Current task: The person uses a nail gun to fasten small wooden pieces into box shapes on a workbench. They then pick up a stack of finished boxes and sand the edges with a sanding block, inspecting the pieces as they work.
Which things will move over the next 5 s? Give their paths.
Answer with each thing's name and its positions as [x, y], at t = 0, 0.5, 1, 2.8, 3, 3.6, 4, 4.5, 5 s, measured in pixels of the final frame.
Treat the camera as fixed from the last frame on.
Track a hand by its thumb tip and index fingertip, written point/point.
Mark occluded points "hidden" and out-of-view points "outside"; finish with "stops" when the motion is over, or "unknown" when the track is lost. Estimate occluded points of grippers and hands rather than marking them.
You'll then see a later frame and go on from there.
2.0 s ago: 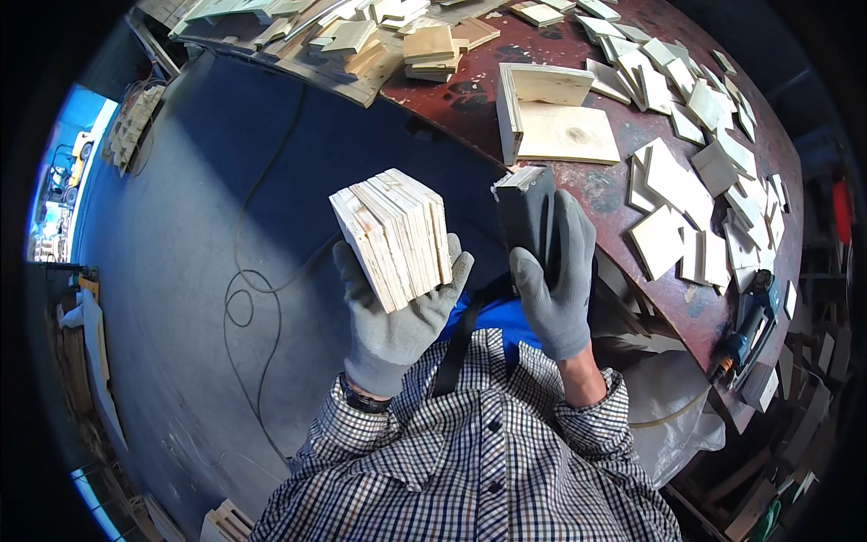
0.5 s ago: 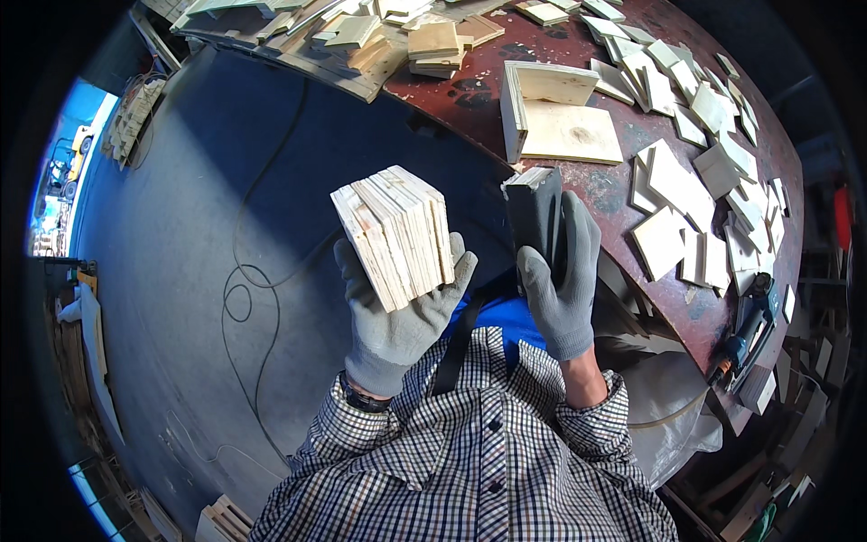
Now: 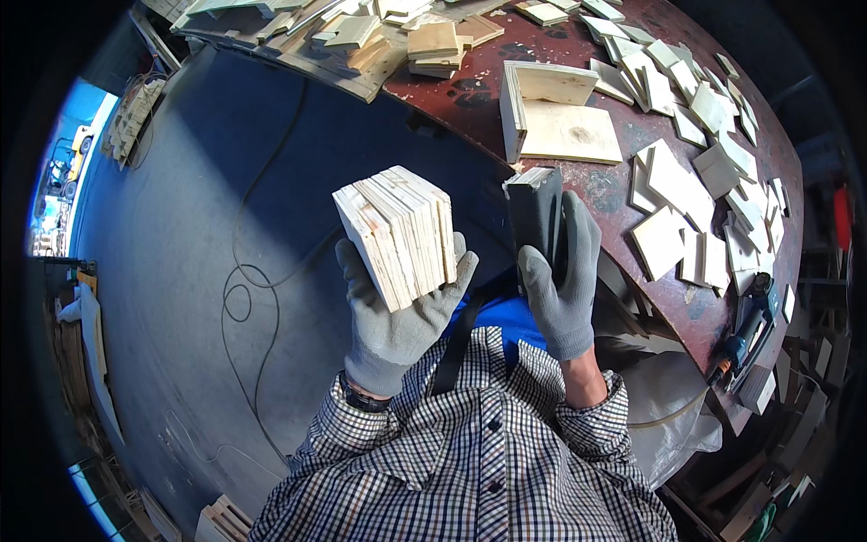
layered plywood block: [405, 234] [414, 232] [421, 244] [369, 234] [373, 240] [364, 241] [345, 227] [387, 231] [392, 223]
dark gray sanding block: [535, 224] [531, 232] [496, 248] [457, 271] [457, 205] [515, 238] [432, 318] [434, 250] [434, 222]
right hand: [524, 252]/[567, 200] [533, 250]/[557, 201] [509, 290]/[511, 215] [452, 319]/[477, 245] [453, 273]/[484, 179] [514, 273]/[535, 199] [450, 359]/[441, 285] [439, 301]/[440, 242] [439, 284]/[433, 215]

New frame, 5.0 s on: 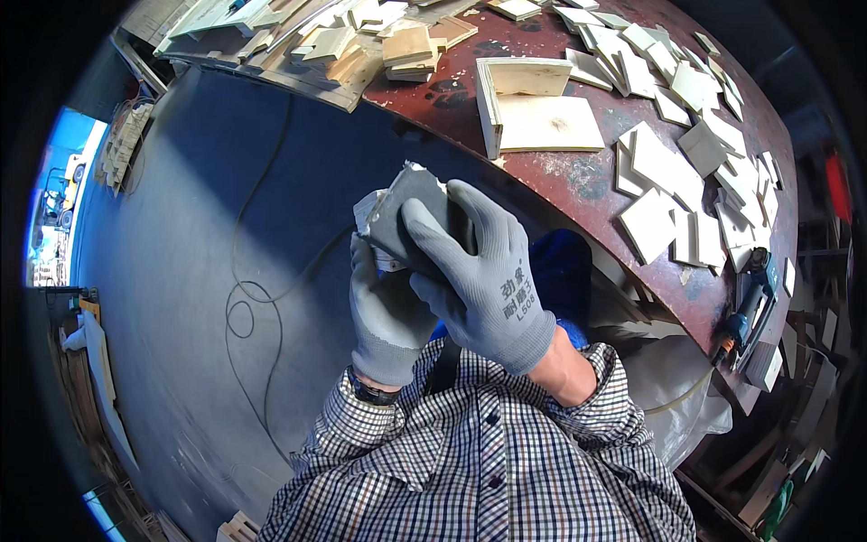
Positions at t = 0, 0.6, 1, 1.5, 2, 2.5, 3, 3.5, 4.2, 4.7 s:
layered plywood block: [379, 228] [400, 217] [405, 240] [405, 236] [408, 244] [403, 245] [407, 238] [407, 234] [411, 249] [391, 241]
dark gray sanding block: [417, 224] [415, 255] [444, 183] [444, 175] [439, 176] [428, 179] [444, 172] [449, 177] [506, 193] [479, 271]
left hand: [348, 240]/[405, 208] [349, 243]/[412, 212] [354, 243]/[414, 208] [352, 235]/[408, 203] [366, 242]/[417, 214] [355, 244]/[411, 213] [382, 240]/[423, 209] [374, 239]/[419, 206] [349, 250]/[410, 216] [354, 247]/[395, 222]
right hand: [427, 284]/[414, 216] [433, 310]/[414, 251] [449, 252]/[457, 175] [449, 238]/[456, 159] [444, 248]/[458, 164] [433, 261]/[438, 179] [450, 237]/[457, 160] [457, 247]/[461, 172] [492, 246]/[518, 173] [480, 325]/[482, 273]

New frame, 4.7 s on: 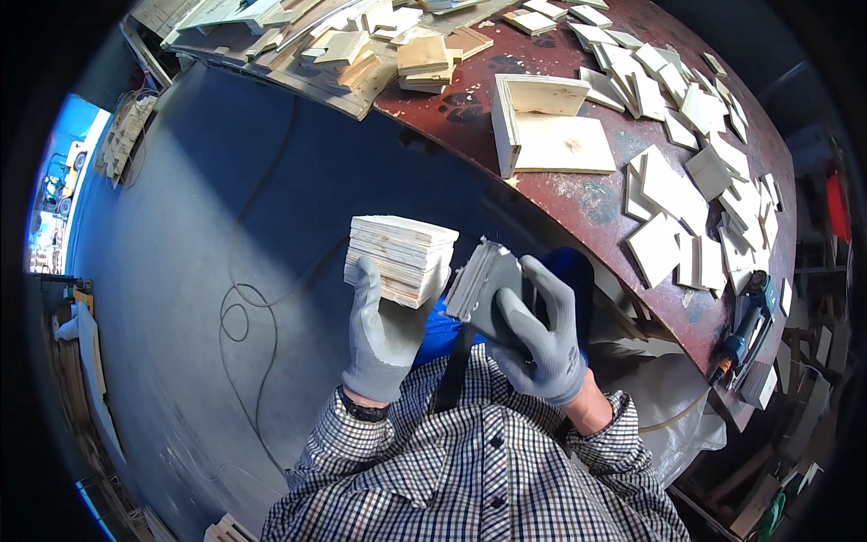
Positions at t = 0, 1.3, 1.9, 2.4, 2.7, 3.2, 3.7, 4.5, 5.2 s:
layered plywood block: [401, 257] [434, 316] [445, 325] [448, 321] [450, 317] [448, 319] [442, 310] [432, 280] [407, 239]
dark gray sanding block: [490, 291] [488, 283] [515, 223] [516, 233] [479, 248] [528, 229] [517, 243] [484, 245] [439, 268]
left hand: [364, 262]/[406, 238] [454, 378]/[403, 247] [457, 373]/[412, 263] [462, 367]/[414, 261] [468, 369]/[429, 262] [461, 358]/[424, 267] [451, 345]/[423, 257] [378, 264]/[421, 238] [356, 250]/[424, 227]
right hand: [488, 346]/[494, 295] [510, 341]/[507, 251] [514, 277]/[516, 211] [515, 287]/[519, 217] [498, 299]/[479, 238] [528, 282]/[523, 226] [520, 303]/[510, 253] [497, 281]/[515, 213] [452, 320]/[447, 257]

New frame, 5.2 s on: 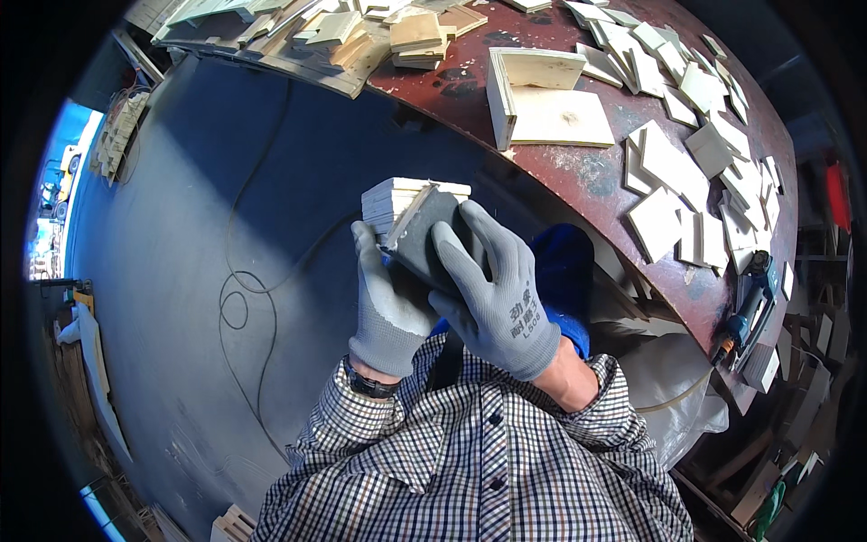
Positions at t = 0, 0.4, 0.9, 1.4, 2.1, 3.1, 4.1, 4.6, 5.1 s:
layered plywood block: [400, 214] [401, 214] [379, 254] [405, 262] [382, 238] [466, 282] [464, 280] [463, 281] [467, 273]
dark gray sanding block: [433, 241] [428, 247] [547, 273] [678, 299] [706, 322] [625, 254] [630, 240] [633, 234] [639, 244]
left hand: [348, 227]/[418, 202] [349, 236]/[417, 213] [333, 253]/[393, 227] [366, 248]/[419, 242] [371, 212]/[439, 215] [425, 253]/[465, 249] [422, 253]/[454, 257] [425, 248]/[456, 251] [422, 248]/[454, 242]
right hand: [448, 295]/[441, 229] [460, 296]/[442, 247] [550, 312]/[568, 258] [658, 328]/[706, 296] [718, 333]/[726, 314] [643, 260]/[642, 222] [639, 279]/[667, 252] [628, 280]/[662, 258] [617, 280]/[656, 259]

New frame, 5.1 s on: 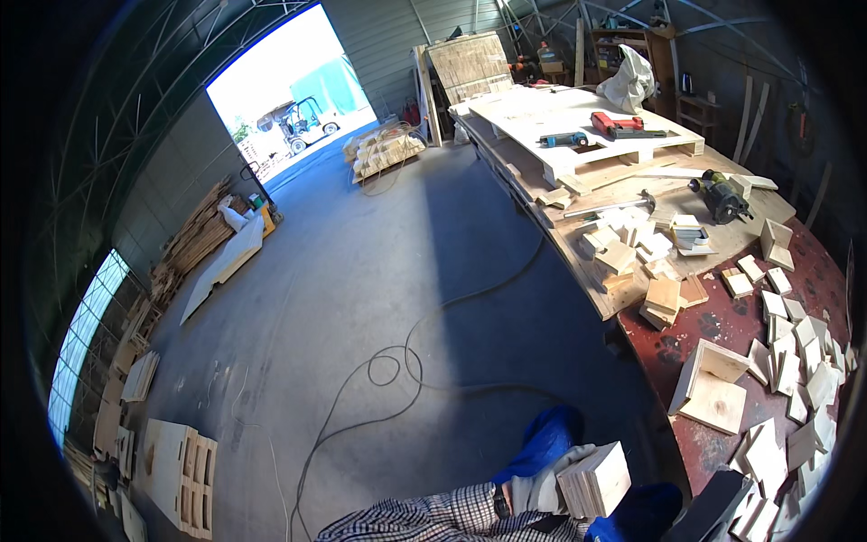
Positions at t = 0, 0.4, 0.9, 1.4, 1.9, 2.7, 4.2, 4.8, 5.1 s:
layered plywood block: [595, 481] [589, 482] [591, 482] [590, 481] [591, 480] [592, 483] [588, 483] [592, 465] [581, 460]
dark gray sanding block: [710, 507] [712, 509] [719, 502] [714, 497] [716, 492] [723, 495] [720, 503] [708, 524] [695, 514]
left hand: [580, 449]/[602, 457] [583, 453]/[606, 462] [571, 451]/[593, 457] [572, 473]/[589, 454] [576, 467]/[593, 454] [574, 465]/[591, 455] [571, 451]/[593, 461] [554, 435]/[607, 437] [569, 421]/[623, 432]
right hand: [682, 527]/[714, 519] [675, 527]/[715, 520] [675, 525]/[716, 520] [677, 520]/[719, 517] [684, 518]/[725, 516] [684, 526]/[726, 519] [681, 532]/[722, 526] outside/[724, 509] [702, 534]/[714, 496]

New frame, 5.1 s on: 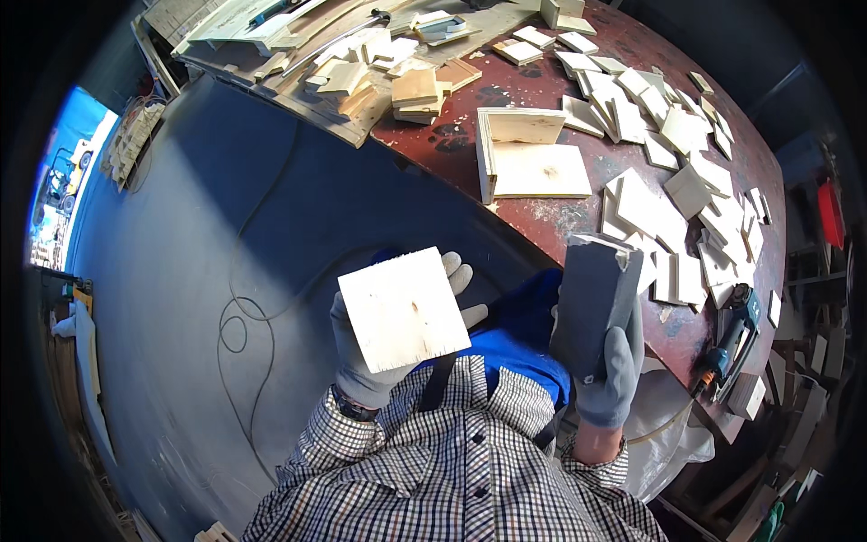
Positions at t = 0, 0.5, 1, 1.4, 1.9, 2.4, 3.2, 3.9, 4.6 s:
layered plywood block: [402, 309] [417, 295] [382, 303] [362, 313] [370, 339] [364, 311] [398, 274] [394, 282] [415, 282]
dark gray sanding block: [593, 306] [485, 282] [477, 288] [469, 264] [462, 261] [469, 270] [501, 253] [441, 263] [484, 261]
left hand: [356, 275]/[434, 251] [335, 290]/[415, 264] [341, 317]/[385, 267] [312, 305]/[381, 260] [330, 311]/[387, 291] [323, 324]/[368, 278] [356, 277]/[403, 260] [361, 283]/[407, 264] [428, 319]/[387, 268]
right hand: [620, 332]/[606, 276] [475, 351]/[506, 266] [479, 314]/[492, 267] [470, 324]/[489, 247] [464, 290]/[475, 229] [486, 264]/[481, 239] [485, 290]/[523, 231] [439, 308]/[456, 255] [474, 303]/[497, 250]

